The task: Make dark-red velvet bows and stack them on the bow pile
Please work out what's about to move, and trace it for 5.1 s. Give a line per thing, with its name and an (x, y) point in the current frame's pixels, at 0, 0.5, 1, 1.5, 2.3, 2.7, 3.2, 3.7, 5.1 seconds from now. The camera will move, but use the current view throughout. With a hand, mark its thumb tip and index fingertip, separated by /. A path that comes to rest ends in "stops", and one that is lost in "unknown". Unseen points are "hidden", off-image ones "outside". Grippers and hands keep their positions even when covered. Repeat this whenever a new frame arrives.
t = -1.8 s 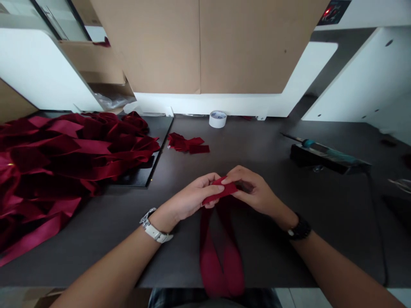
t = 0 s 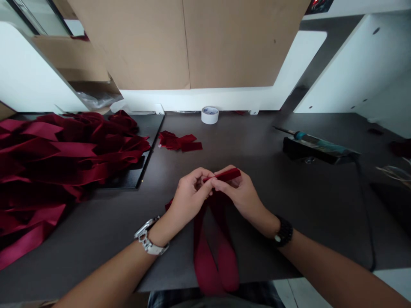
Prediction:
dark-red velvet bow: (211, 210) (211, 210) (211, 210) (211, 208) (212, 209) (211, 212) (209, 203) (211, 203) (208, 195)
short dark-red velvet strip: (225, 175) (222, 174) (222, 172) (235, 162) (221, 188) (221, 187) (216, 179) (217, 176) (208, 178)
left hand: (215, 179)/(215, 181) (218, 179)/(213, 185) (216, 176)/(212, 181) (211, 198)/(207, 179) (214, 195)/(215, 190) (218, 203)/(218, 193) (213, 195)/(205, 185) (213, 194)/(208, 186) (209, 175)/(200, 185)
right hand: (213, 181)/(217, 178) (229, 163)/(221, 178) (217, 175)/(218, 177) (230, 165)/(230, 168) (216, 199)/(218, 196) (215, 197)/(218, 195) (215, 180)/(218, 185) (215, 180)/(217, 184) (213, 193)/(207, 191)

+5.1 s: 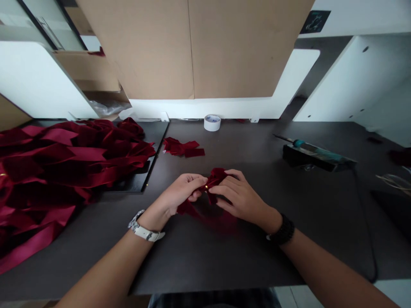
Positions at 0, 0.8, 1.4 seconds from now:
dark-red velvet bow: (211, 198) (216, 207) (220, 208)
short dark-red velvet strip: (211, 183) (217, 187) (221, 188)
left hand: (212, 180)/(203, 189) (219, 188)/(213, 192) (222, 192)/(216, 192)
right hand: (216, 197)/(209, 195) (215, 192)/(221, 193) (217, 196)/(225, 191)

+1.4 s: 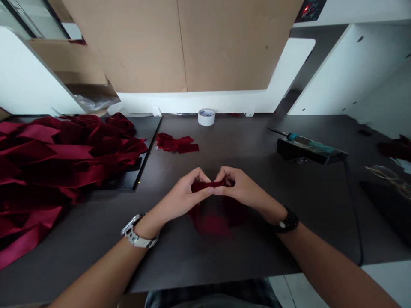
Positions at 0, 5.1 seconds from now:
dark-red velvet bow: (213, 204) (173, 167)
left hand: (215, 188)/(209, 188) (169, 157)/(160, 166)

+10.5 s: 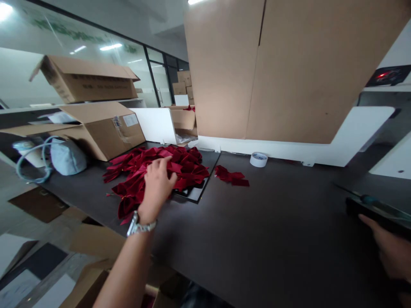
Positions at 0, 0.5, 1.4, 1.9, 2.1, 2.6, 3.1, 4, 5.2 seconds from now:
dark-red velvet bow: hidden (137, 157) (231, 194) (296, 276) (256, 239) (259, 237) stops
short dark-red velvet strip: hidden hidden hidden hidden hidden (244, 177) (253, 209) (259, 203) (261, 201)
left hand: (174, 174)/(172, 161) (146, 165)/(138, 163) (222, 196)/(216, 185) (233, 227)/(236, 229) (236, 186)/(236, 188) (250, 183)/(250, 187) (260, 203)/(255, 208) (264, 210)/(260, 205) (261, 204)/(259, 203)

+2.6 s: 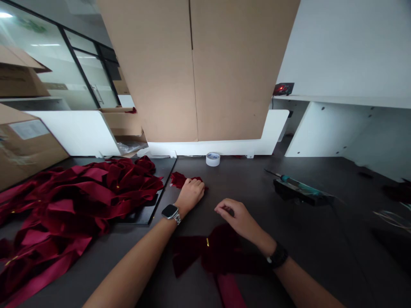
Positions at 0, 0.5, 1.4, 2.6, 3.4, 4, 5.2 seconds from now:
short dark-red velvet strip: (198, 184) (205, 218) (211, 210) (212, 206) (213, 207) (214, 208) (215, 210)
left hand: (204, 188)/(205, 192) (211, 210)/(208, 215) (214, 216)/(212, 211) (212, 211)/(212, 209) (213, 212)/(214, 204) (213, 214)/(207, 215) (211, 212)/(209, 207)
right hand: (218, 208)/(217, 212) (212, 223)/(208, 205) (217, 211)/(223, 213) (217, 207)/(220, 211) (219, 205)/(223, 210) stops

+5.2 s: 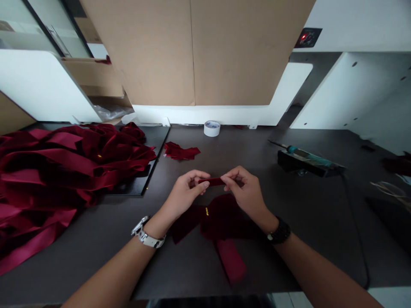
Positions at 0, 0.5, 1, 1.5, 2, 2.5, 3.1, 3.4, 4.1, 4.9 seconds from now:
dark-red velvet bow: (211, 220) (211, 220) (211, 220) (212, 219) (216, 200) (216, 208) (215, 208) (215, 207) (218, 203) (225, 211)
short dark-red velvet strip: (215, 181) (222, 180) (219, 176) (229, 172) (223, 181) (221, 188) (218, 187) (217, 184) (216, 181) (219, 188)
left hand: (210, 183)/(207, 178) (217, 185)/(214, 187) (215, 183)/(212, 186) (207, 218)/(203, 205) (214, 197)/(209, 191) (216, 202)/(215, 196) (218, 204)/(213, 195) (217, 203)/(210, 194) (214, 200)/(212, 186) (217, 203)/(222, 195)
right hand: (222, 176)/(226, 181) (214, 180)/(211, 183) (221, 176)/(211, 176) (225, 177)/(222, 176) (217, 184)/(214, 184) (217, 198)/(214, 187) (214, 194)/(215, 193) (214, 187)/(213, 189) (213, 185)/(217, 187) (216, 187)/(215, 180)

